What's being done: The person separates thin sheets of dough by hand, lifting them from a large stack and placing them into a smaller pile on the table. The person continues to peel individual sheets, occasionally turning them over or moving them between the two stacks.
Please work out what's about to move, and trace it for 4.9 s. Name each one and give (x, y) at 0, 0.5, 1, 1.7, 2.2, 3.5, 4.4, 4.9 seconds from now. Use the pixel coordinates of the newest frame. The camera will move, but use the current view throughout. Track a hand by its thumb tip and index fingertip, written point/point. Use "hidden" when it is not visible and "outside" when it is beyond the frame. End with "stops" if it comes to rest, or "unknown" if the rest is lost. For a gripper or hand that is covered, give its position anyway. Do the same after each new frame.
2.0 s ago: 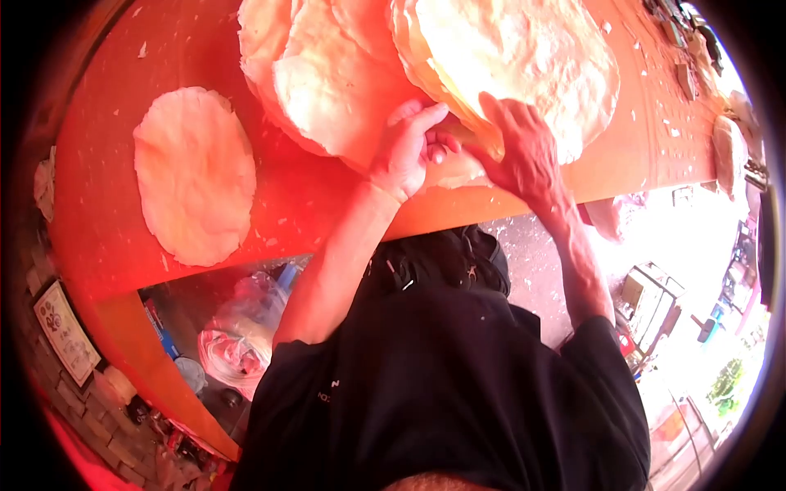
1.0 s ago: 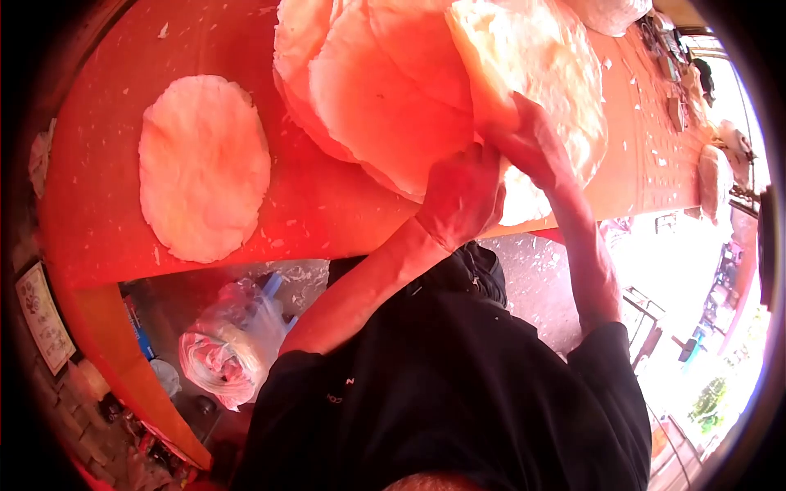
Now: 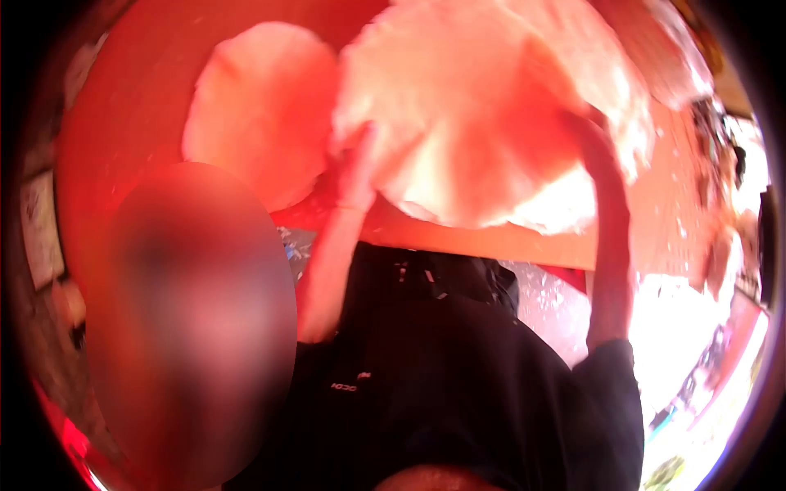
bunch of thin round dough sheets: (461, 104) (251, 116) (251, 134) (263, 120) stops
bunch of thin round dough sheets: hidden hidden hidden (554, 68) (596, 62) (591, 90) (536, 105) (520, 117)
left hand: (369, 134)/(352, 117) (174, 155)/(175, 142) (194, 179)/(191, 173) (242, 161)/(232, 146) (499, 141)/(502, 136) (460, 135)/(474, 137) (439, 152)/(442, 151) (455, 154)/(464, 154)
right hand: (571, 114)/(568, 108) (359, 31)/(352, 17) (319, 94)/(331, 78) (551, 138)/(553, 117) (604, 133)/(601, 132) (611, 170)/(608, 155) (542, 163)/(530, 151) (511, 186)/(507, 168)

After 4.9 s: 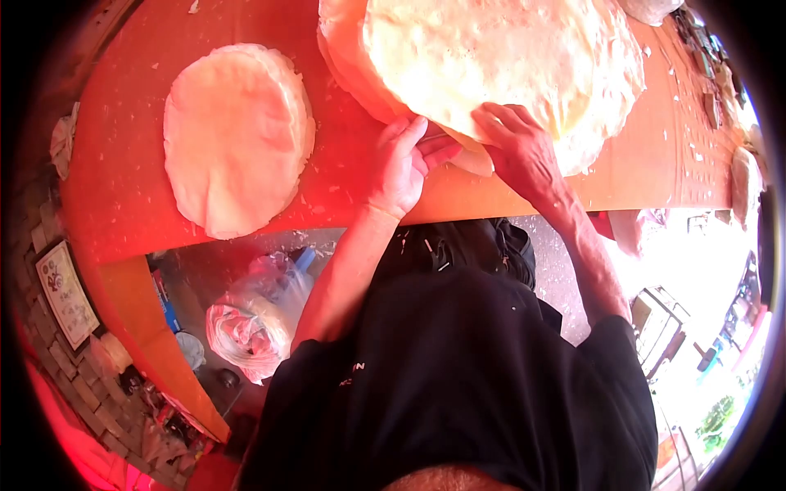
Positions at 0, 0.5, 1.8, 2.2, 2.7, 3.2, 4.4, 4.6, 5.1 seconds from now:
bunch of thin round dough sheets: (479, 59) (477, 48) (482, 66) (544, 35) (637, 5) (509, 2) outside outside (594, 6)
left hand: (420, 116)/(431, 113) (417, 97)/(446, 92) (427, 114)/(456, 104) (447, 126)/(457, 121) (462, 65)/(465, 62) (473, 55)/(469, 49) (469, 59)/(456, 54) (472, 52)/(458, 45) (434, 65)/(434, 75)
right hand: (492, 135)/(482, 117) (509, 108)/(503, 93) (506, 153)/(505, 131) (657, 8)/outside unknown

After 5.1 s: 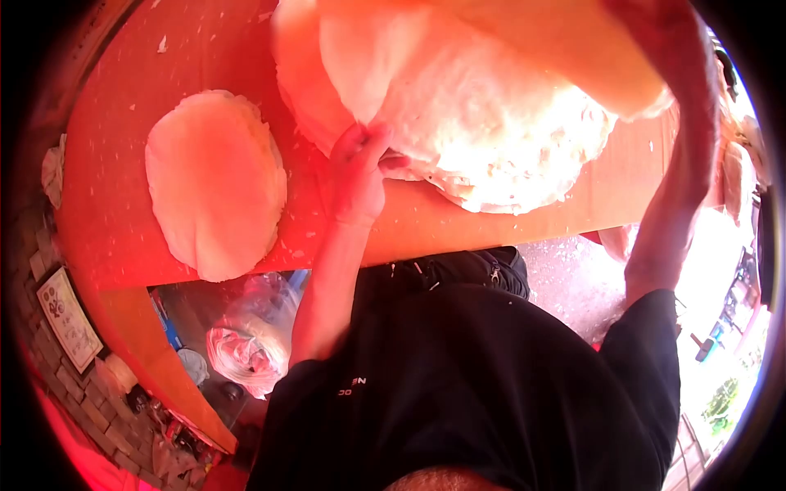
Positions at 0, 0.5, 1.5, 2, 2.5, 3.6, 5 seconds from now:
bunch of thin round dough sheets: (565, 43) (447, 52) (426, 115) (486, 153) (411, 98) (183, 212) (211, 178)
left hand: (389, 122)/(389, 132) (360, 169)/(369, 166) (354, 176)/(361, 156) (259, 146)/(285, 123) (317, 149)/(309, 135) (143, 264)/(136, 249) (168, 255)/(166, 252)
right hand: outside (518, 121)/(505, 118) (485, 213)/(488, 168) unknown

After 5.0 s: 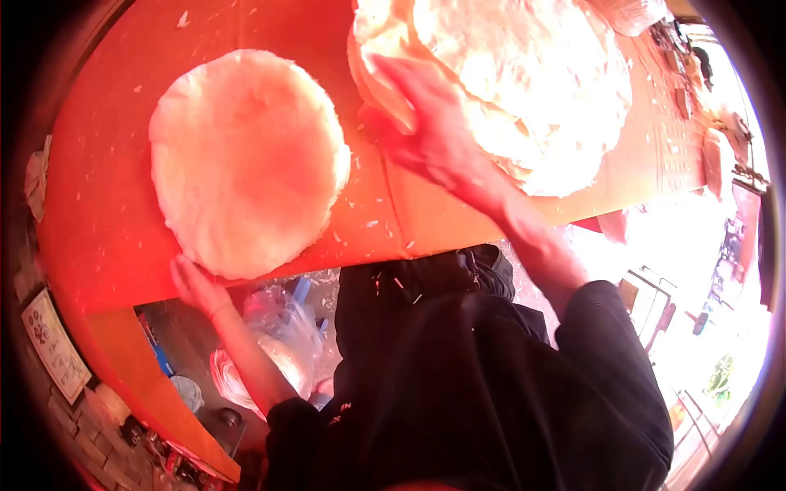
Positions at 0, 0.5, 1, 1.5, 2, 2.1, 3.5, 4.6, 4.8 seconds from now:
bunch of thin round dough sheets: hidden (512, 41) (531, 44) (539, 54) (533, 59) (534, 60) (563, 84) (568, 84) (644, 96)
left hand: (182, 257)/(176, 255) (306, 200)/(295, 185) (503, 130)/(491, 116) (507, 95)/(499, 90) (504, 94)/(499, 92) (511, 94)/(505, 92) (552, 141)/(547, 134) (576, 142)/(571, 131) (551, 154)/(544, 147)
right hand: (375, 114)/(378, 58) (523, 97)/(519, 77) (553, 94)/(552, 86) (551, 114)/(556, 85) (550, 117)/(550, 88) (550, 121)/(553, 89) (588, 134)/(587, 126) (579, 133)/(575, 122) (665, 108)/(662, 98)

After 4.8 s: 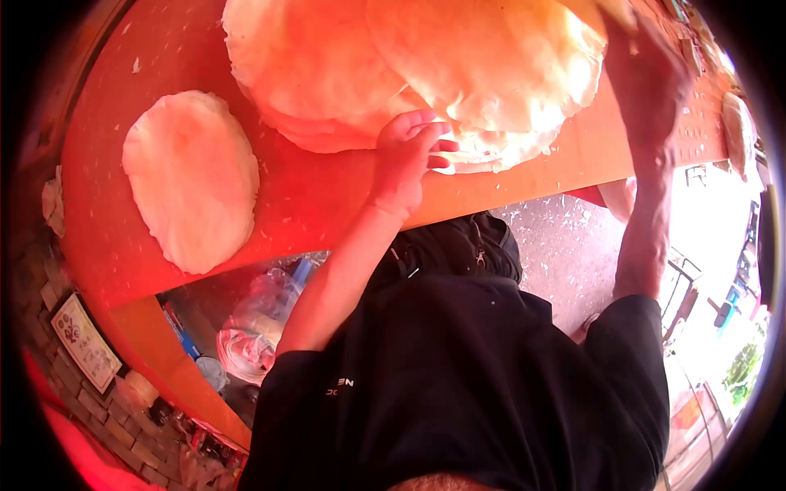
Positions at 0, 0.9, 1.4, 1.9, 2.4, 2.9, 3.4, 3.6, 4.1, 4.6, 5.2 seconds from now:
bunch of thin round dough sheets: (565, 12) outside (379, 4) (312, 24) (314, 28) outside outside outside outside outside outside
left hand: (441, 124)/(441, 116) (439, 121)/(444, 115) (291, 124)/(296, 115) (297, 109)/(313, 104) (285, 96)/(300, 105) (258, 89)/(294, 80) (358, 88)/(365, 78) (354, 85)/(360, 77) (397, 68)/(399, 66) (379, 38)/(389, 31) (359, 134)/(370, 139)
right hand: (606, 22)/(599, 9) outside outside (350, 65)/(346, 63) (324, 145)/(309, 92) outside outside outside (449, 39)/(431, 26) (390, 47)/(406, 24) unknown

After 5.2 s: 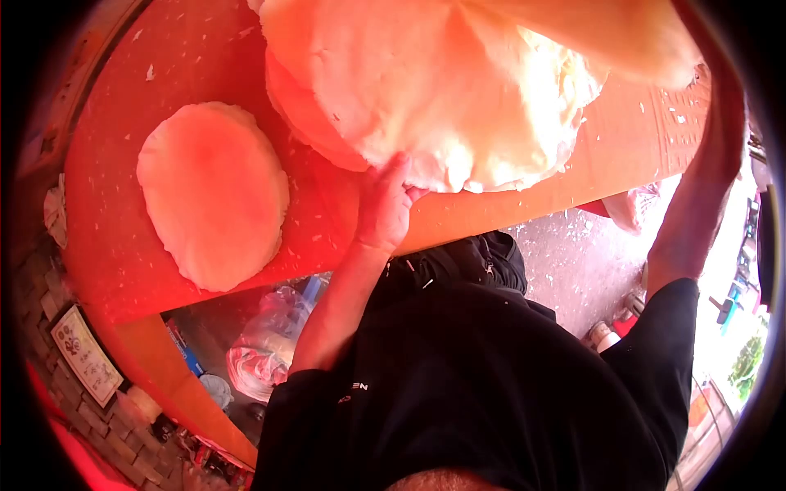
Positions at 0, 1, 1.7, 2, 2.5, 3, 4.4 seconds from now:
bunch of thin round dough sheets: (596, 31) (411, 114) (375, 154) (356, 142) (380, 119) (378, 136) (182, 222)
left hand: (403, 154)/(413, 160) (364, 198)/(383, 179) (333, 191)/(351, 170) (234, 200)/(257, 167) (292, 167)/(281, 158) (291, 189)/(281, 167) (141, 274)/(140, 258)

